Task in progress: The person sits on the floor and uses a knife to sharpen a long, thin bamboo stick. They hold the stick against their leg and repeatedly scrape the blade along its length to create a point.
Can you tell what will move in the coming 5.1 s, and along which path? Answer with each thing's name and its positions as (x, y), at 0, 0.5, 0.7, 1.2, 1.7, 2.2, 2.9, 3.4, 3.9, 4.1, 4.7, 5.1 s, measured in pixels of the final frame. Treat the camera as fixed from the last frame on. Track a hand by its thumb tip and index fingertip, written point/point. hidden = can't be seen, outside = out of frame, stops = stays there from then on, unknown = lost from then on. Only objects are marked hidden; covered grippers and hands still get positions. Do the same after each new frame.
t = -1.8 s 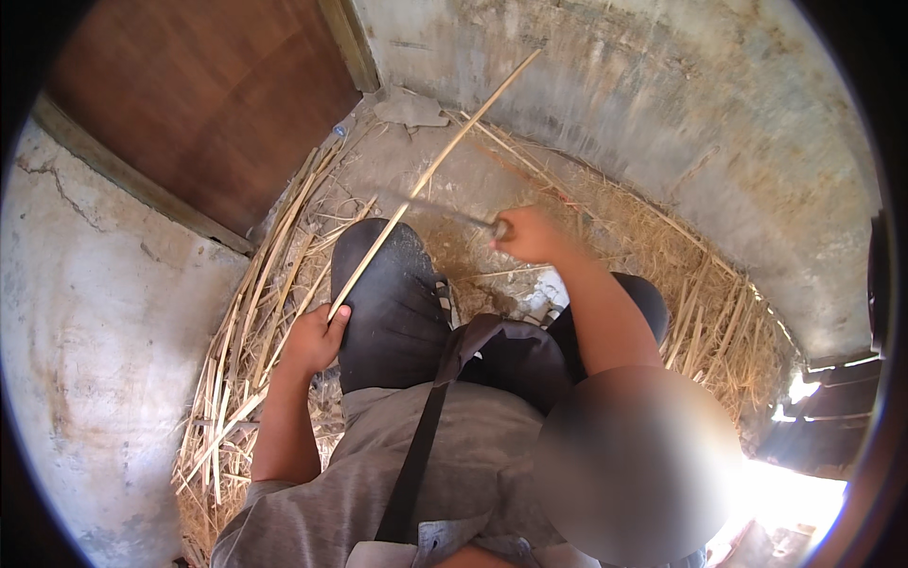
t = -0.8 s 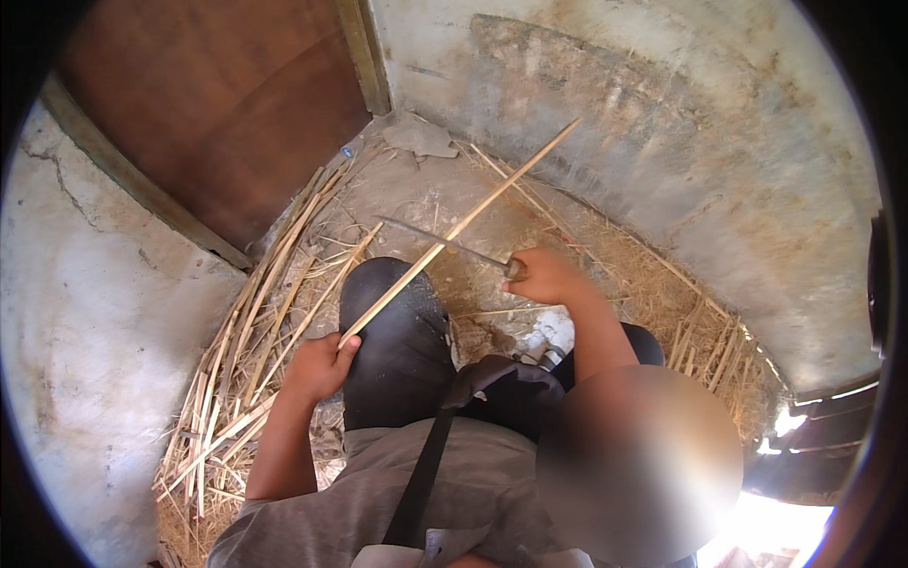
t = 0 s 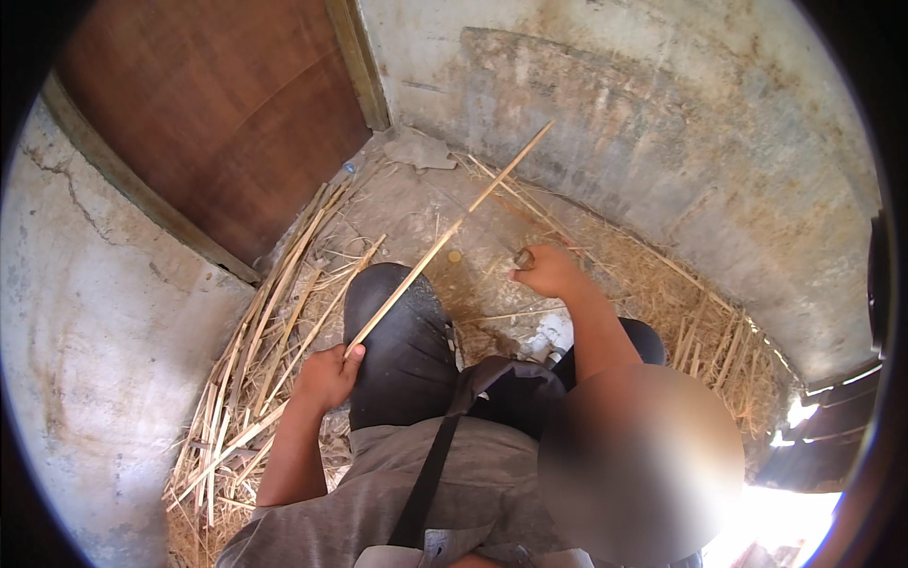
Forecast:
long metal knife: (485, 227) (505, 221) (452, 259) (503, 228) (510, 224) (454, 259) (467, 248) (432, 270) (483, 231) (435, 264) (437, 263) (506, 224)
right hand: (510, 278)/(522, 265) (517, 268)/(533, 260) (493, 294)/(502, 276) (513, 274)/(529, 261) (513, 271)/(527, 258) (494, 294)/(503, 276) (497, 287)/(507, 270) (487, 302)/(493, 282) (504, 277)/(515, 262) (489, 301)/(496, 280) (489, 293)/(499, 275) (519, 266)/(533, 253)

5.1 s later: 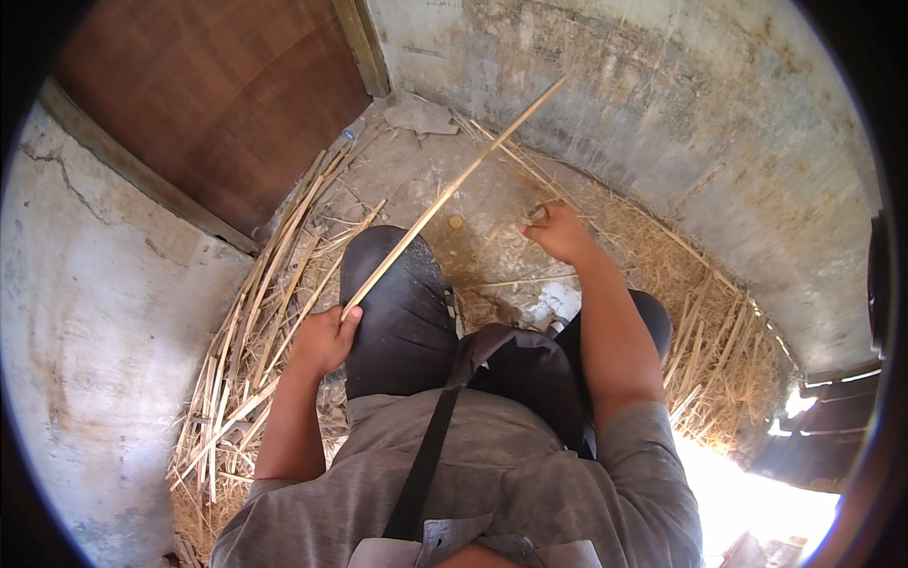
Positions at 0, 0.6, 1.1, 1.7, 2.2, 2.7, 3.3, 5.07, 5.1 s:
long thin bamboo stick: (393, 254) (392, 254) (391, 252) (386, 250) (383, 260) (378, 264) (380, 265) (367, 288) (365, 290)
long metal knife: (508, 187) (496, 173) (478, 189) (479, 172) (434, 226) (427, 241) (430, 235) (444, 220) (438, 226)
left hand: (360, 310)/(342, 327) (359, 309)/(343, 327) (357, 309)/(343, 327) (354, 308)/(341, 327) (346, 322)/(335, 341) (351, 325)/(333, 341) (346, 328)/(327, 344) (304, 359)/(286, 372) (304, 359)/(286, 371)
right hand: (521, 231)/(536, 218) (519, 231)/(534, 220) (510, 237)/(523, 225) (509, 228)/(523, 215) (499, 250)/(505, 232) (499, 263)/(502, 244) stops

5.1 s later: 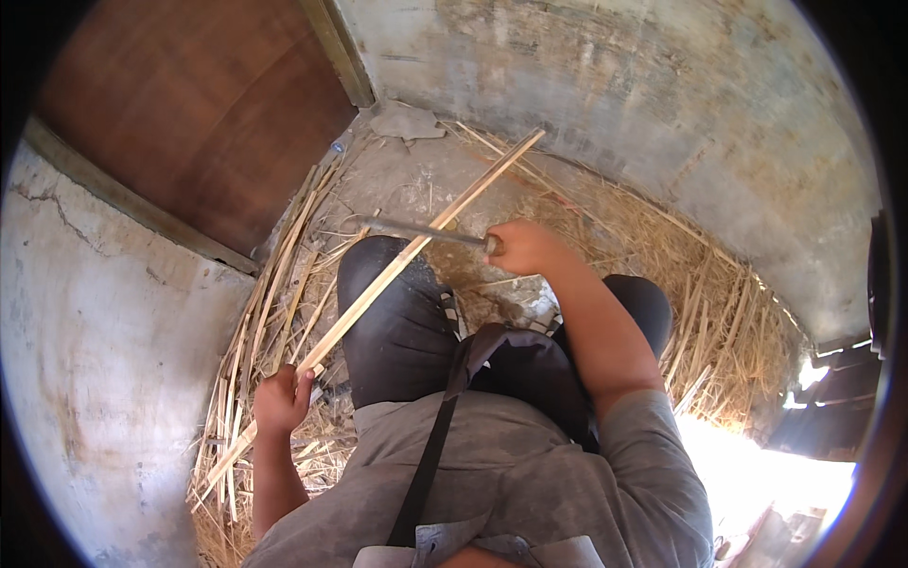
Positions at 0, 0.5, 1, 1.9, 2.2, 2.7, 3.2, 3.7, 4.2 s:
long thin bamboo stick: (363, 301) (364, 298) (366, 302) (368, 295) (367, 291) (366, 289) stops
long metal knife: (428, 231) (434, 225) (476, 192) (424, 221) (461, 191) (459, 184) (456, 182) stops
left hand: (309, 374)/(292, 387) (318, 375)/(300, 380) (319, 369)/(311, 369) (324, 360)/(313, 368) (325, 356)/(314, 370) (329, 355)/(315, 370) (336, 357)/(319, 369) (339, 358)/(320, 368) (341, 357)/(326, 369)
right hand: (490, 259)/(499, 243) (492, 256)/(498, 238) (506, 240)/(517, 223) (482, 262)/(491, 242) (499, 244)/(508, 228) (495, 242)/(505, 224) stops

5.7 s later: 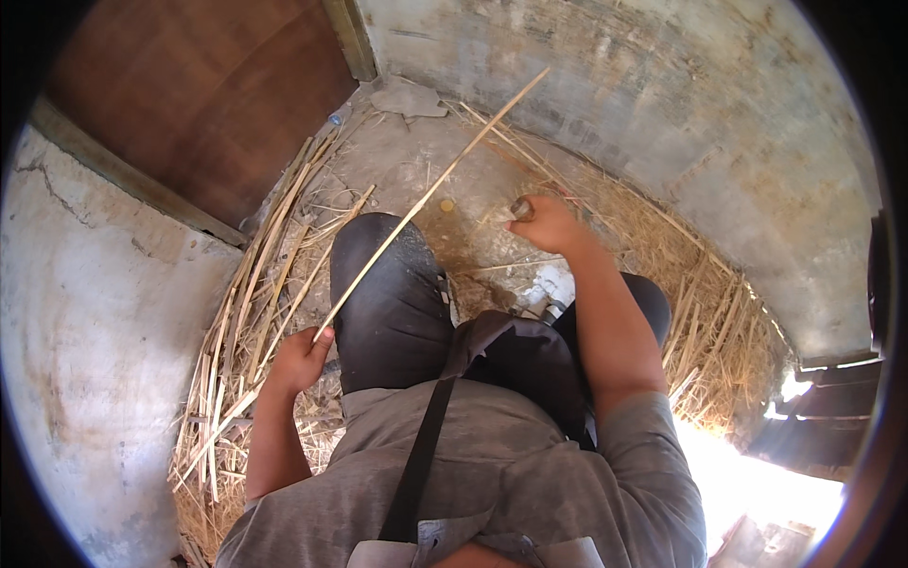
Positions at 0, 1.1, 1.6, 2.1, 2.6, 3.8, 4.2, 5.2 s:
long metal knife: (480, 182) (444, 197) (421, 221) (425, 221) (462, 176) (421, 218) (428, 216) (460, 180)
right hand: (508, 226)/(518, 210) (493, 244)/(503, 227) (487, 250)/(491, 230) (482, 253)/(488, 233) (501, 233)/(514, 217) (480, 256)/(484, 235) (486, 254)/(491, 236) (502, 234)/(510, 219)

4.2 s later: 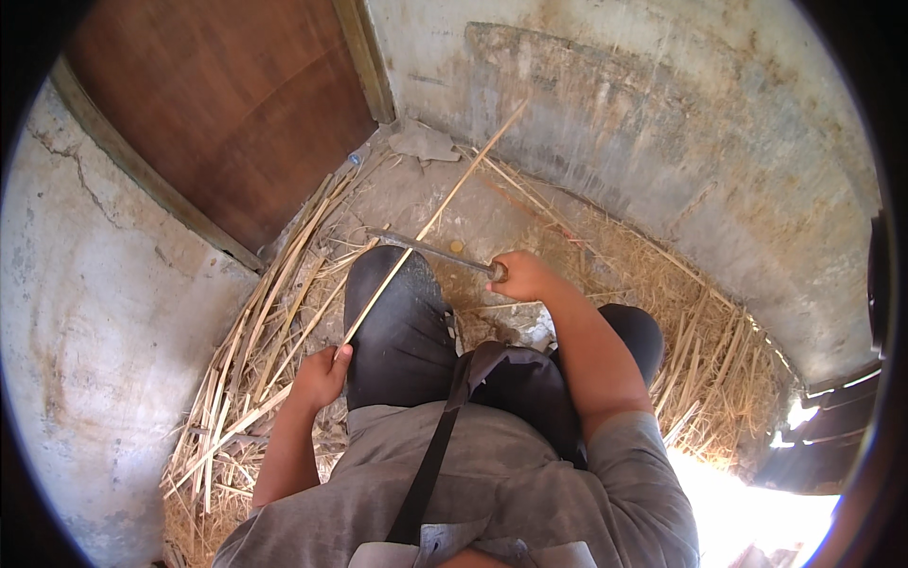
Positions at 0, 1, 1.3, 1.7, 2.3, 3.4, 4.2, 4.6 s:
long metal knife: (437, 253) (467, 220) (417, 273) (484, 222) (469, 215) (470, 228) (460, 237) (483, 216)
right hand: (489, 289)/(495, 272) (504, 270)/(513, 256) (481, 292)/(487, 273) (511, 266)/(523, 250) (503, 265)/(517, 243) (494, 266)/(507, 248) (492, 276)/(503, 259) (503, 263)/(514, 250)

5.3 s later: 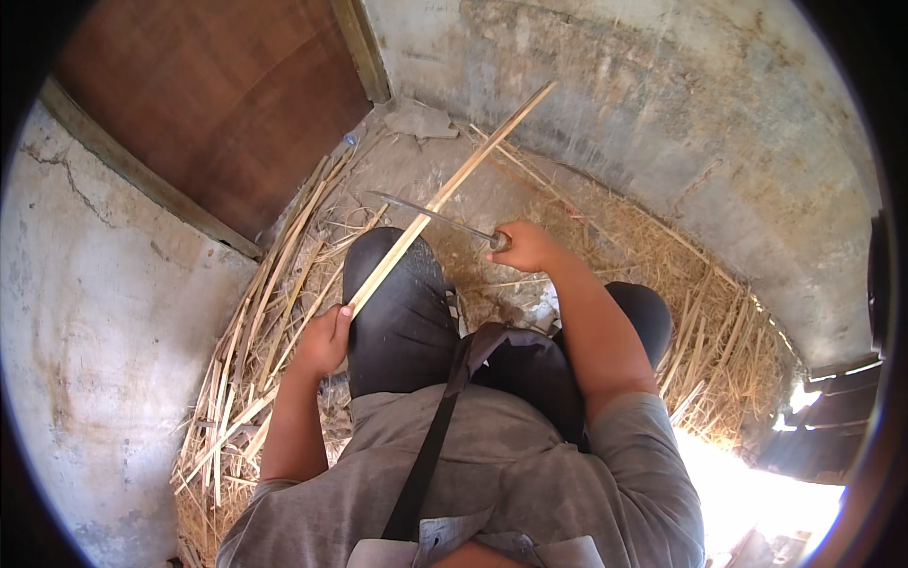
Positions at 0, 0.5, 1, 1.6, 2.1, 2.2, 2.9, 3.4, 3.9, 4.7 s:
long metal knife: (440, 217) (421, 249) (409, 260) (418, 251) (456, 214) (416, 251) (433, 224) (432, 238) (492, 203) (428, 247)
left hand: (348, 308)/(342, 324) (366, 326)/(349, 337) (368, 329)/(353, 337) (363, 332)/(353, 342) (362, 332)/(352, 338) (360, 333)/(349, 339) (364, 329)/(348, 334) (366, 319)/(348, 329) (368, 313)/(352, 327) (365, 310)/(354, 324)
right hand: (488, 261)/(496, 246) (487, 269)/(493, 249) (478, 277)/(485, 255) (484, 275)/(492, 255) (492, 256)/(501, 238) (480, 271)/(487, 252) (490, 261)/(499, 243) (491, 262)/(500, 246) (509, 245)/(524, 230) (488, 271)/(489, 243)

